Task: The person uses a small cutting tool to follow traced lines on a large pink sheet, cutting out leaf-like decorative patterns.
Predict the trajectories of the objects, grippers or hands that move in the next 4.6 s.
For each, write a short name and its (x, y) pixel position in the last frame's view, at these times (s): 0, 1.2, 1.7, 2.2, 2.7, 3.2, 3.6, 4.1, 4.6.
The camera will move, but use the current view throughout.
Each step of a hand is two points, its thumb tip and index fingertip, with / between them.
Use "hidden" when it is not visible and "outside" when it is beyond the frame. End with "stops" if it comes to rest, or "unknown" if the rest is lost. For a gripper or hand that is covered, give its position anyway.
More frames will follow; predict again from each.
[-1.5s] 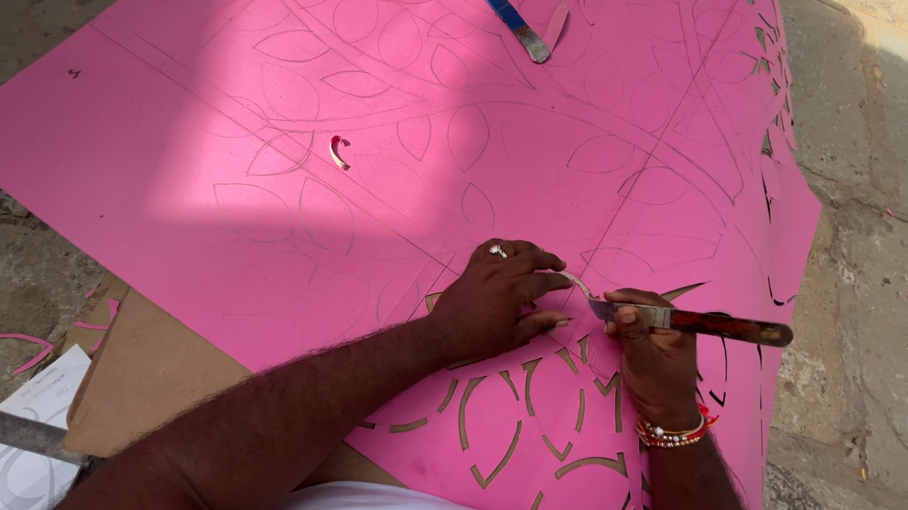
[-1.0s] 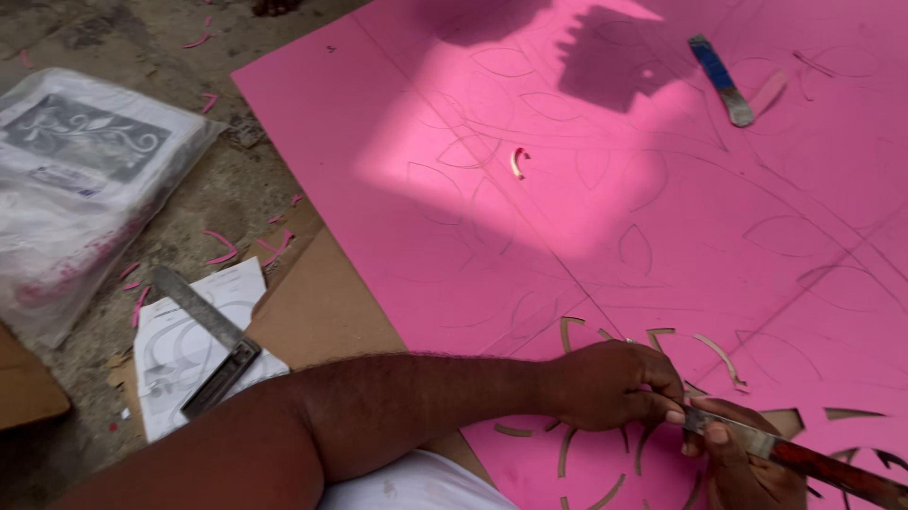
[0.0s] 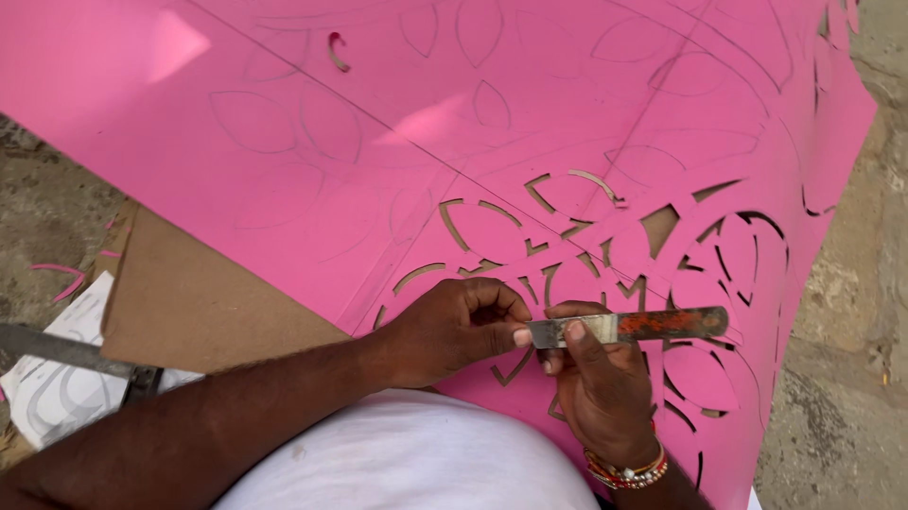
craft knife with red-brown handle: (629, 327) outside outside outside (865, 454) (780, 480) (798, 482) (808, 488) hidden
large pink stencil sheet: (475, 163) (475, 163) (475, 163) (629, 280) (620, 250) (577, 247) (542, 271) stops
right hand: (578, 324)/(556, 315) outside outside outside (878, 430)/(879, 416) (791, 454)/(809, 453) (791, 484)/(807, 477) (805, 495)/(814, 495) (801, 493)/(803, 490)

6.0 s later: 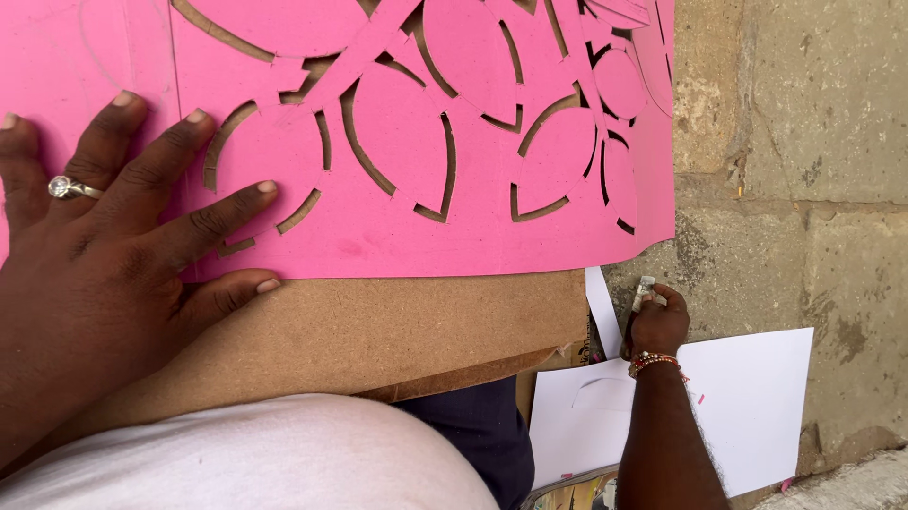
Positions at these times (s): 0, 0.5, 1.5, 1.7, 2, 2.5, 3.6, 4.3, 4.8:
craft knife with red-brown handle: (640, 302) (632, 281) (660, 286) (666, 287) (675, 288) (643, 285) (690, 262) hidden hidden
left hand: (271, 292)/(263, 201) (274, 288)/(263, 193) (277, 297)/(266, 200) (277, 301)/(263, 202) (279, 302)/(271, 211) (274, 300)/(263, 205) (273, 307)/(254, 206) (260, 308)/(260, 190) outside
right hand: (645, 294)/(651, 287) (634, 283)/(642, 281) (623, 284)/(625, 294) (626, 286)/(629, 292) (668, 288)/(664, 283) (635, 289)/(649, 279) (709, 258)/(748, 231) unknown

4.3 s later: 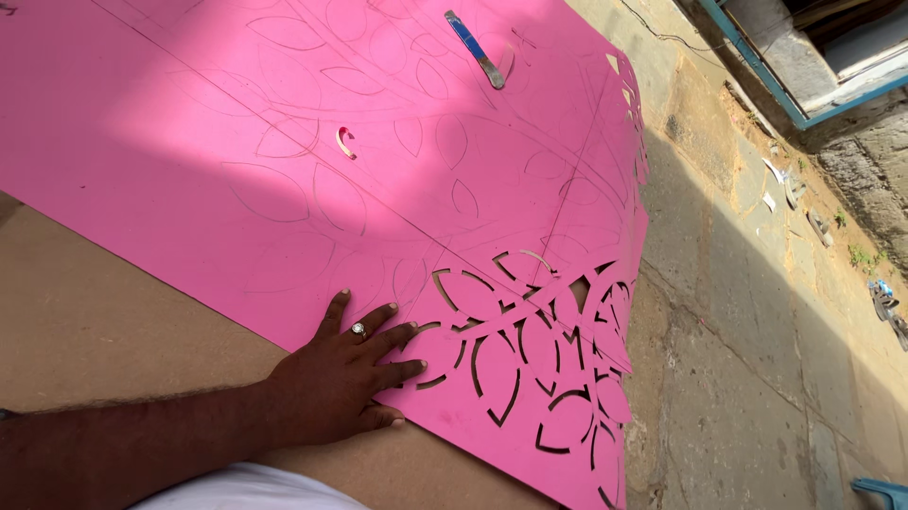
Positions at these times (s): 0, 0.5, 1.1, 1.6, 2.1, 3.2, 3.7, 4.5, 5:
craft knife with red-brown handle: hidden hidden (633, 271) (613, 216) (567, 194) (551, 181) (549, 177) (558, 180) (565, 188)
left hand: (401, 420)/(427, 361) (504, 287)/(507, 245) (512, 257)/(514, 226) (513, 252)/(514, 219) (511, 253)/(512, 222) stops

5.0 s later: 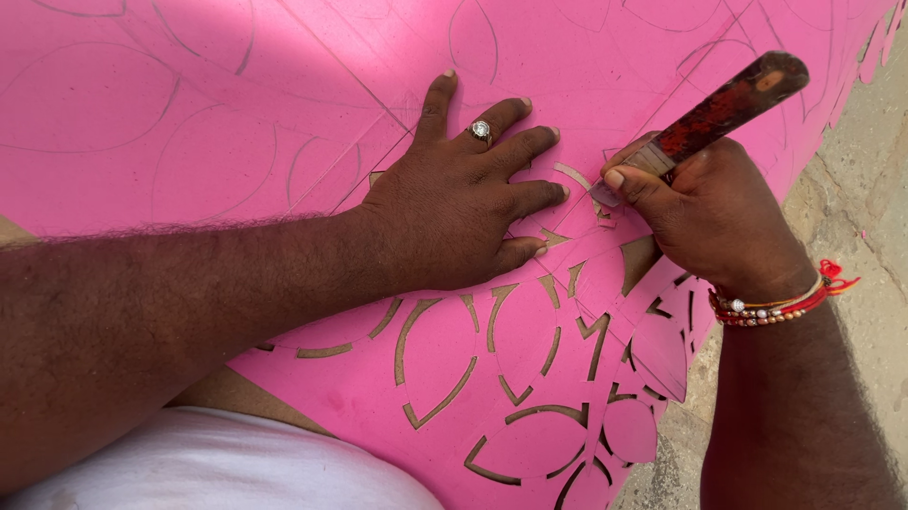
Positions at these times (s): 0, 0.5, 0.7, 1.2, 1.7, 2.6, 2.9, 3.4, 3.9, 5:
craft knife with red-brown handle: (692, 132) (699, 149) (700, 153) (705, 164) (741, 185) (716, 172) (730, 164) (687, 132) (683, 129) (659, 98)
right hand: (613, 174)/(618, 200) (616, 184)/(612, 199) (616, 184)/(611, 200) (621, 194)/(619, 212) (643, 190)/(631, 198) (626, 203)/(624, 217) (627, 175)/(623, 167) (593, 160)/(587, 149) (592, 159)/(584, 151) (581, 148)/(584, 149)

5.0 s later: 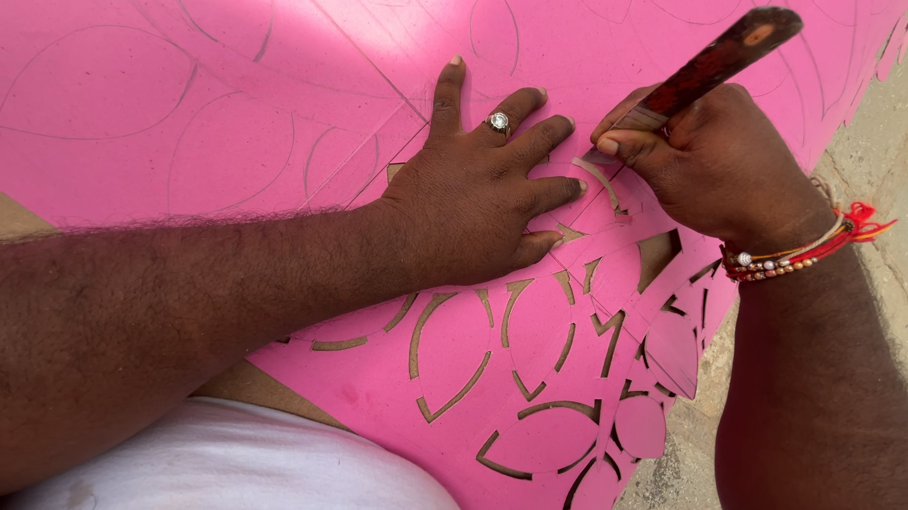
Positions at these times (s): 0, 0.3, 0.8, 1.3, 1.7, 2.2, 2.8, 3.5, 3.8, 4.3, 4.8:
craft knife with red-brown handle: (684, 88) (693, 88) (705, 98) (722, 106) (735, 123) (750, 159) (750, 172) (752, 178) (750, 184) (780, 207) (792, 223)
left hand: (551, 248)/(562, 190) (550, 246)/(565, 184) (551, 245)/(564, 184) (549, 245)/(563, 182) (551, 245)/(564, 182) (549, 246)/(564, 183) (547, 246)/(560, 182) (570, 224)/(568, 175) (599, 201)/(601, 170) (601, 213)/(585, 184) (585, 207)/(582, 185)
right hand: (601, 138)/(603, 139) (602, 137)/(602, 140) (613, 145)/(610, 145) (627, 153)/(626, 158) (638, 166)/(642, 183) (649, 179)/(647, 202) (654, 183)/(643, 201) (656, 179)/(645, 196) (652, 187)/(642, 217) (681, 183)/(667, 190) (710, 188)/(702, 185)

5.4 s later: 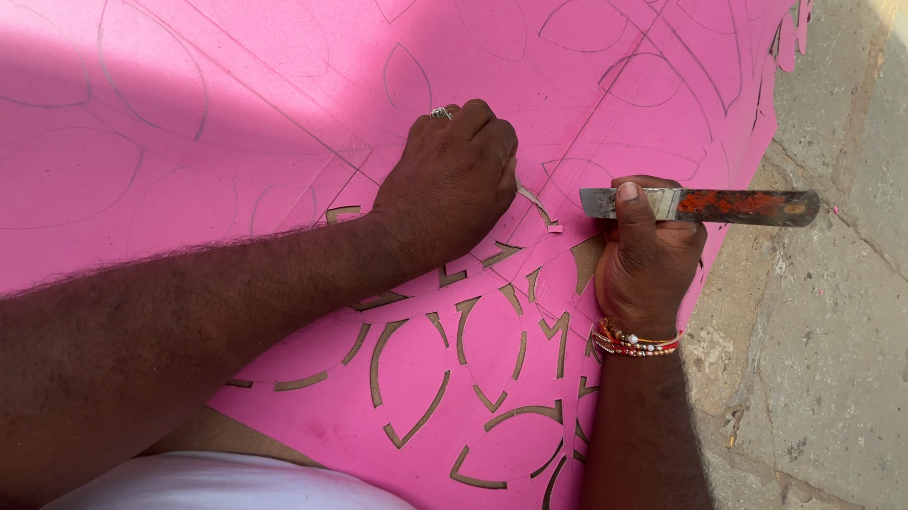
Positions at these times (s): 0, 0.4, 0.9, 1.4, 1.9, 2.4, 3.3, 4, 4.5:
craft knife with red-brown handle: (698, 205) (693, 207) (675, 202) (620, 159) (604, 156) (586, 135) (602, 124) (622, 138) (631, 162)
small curved pink paper sliver: (519, 186) (499, 171) (500, 132) (472, 94) stops
left hand: (507, 164)/(493, 160) (485, 154)/(475, 153) (479, 142)/(474, 129) (495, 200)/(484, 154) (493, 200)/(483, 154) (494, 197)/(481, 151) (494, 192)/(485, 141) (490, 195)/(482, 145) (488, 195)/(480, 146)
right hand: (630, 188)/(624, 185) (627, 189)/(620, 190) (600, 190)/(593, 190) (541, 184)/(538, 174) (532, 182)/(526, 180) (523, 176)/(522, 174) (541, 178)/(548, 177) (558, 188)/(600, 219) (565, 198)/(582, 219)

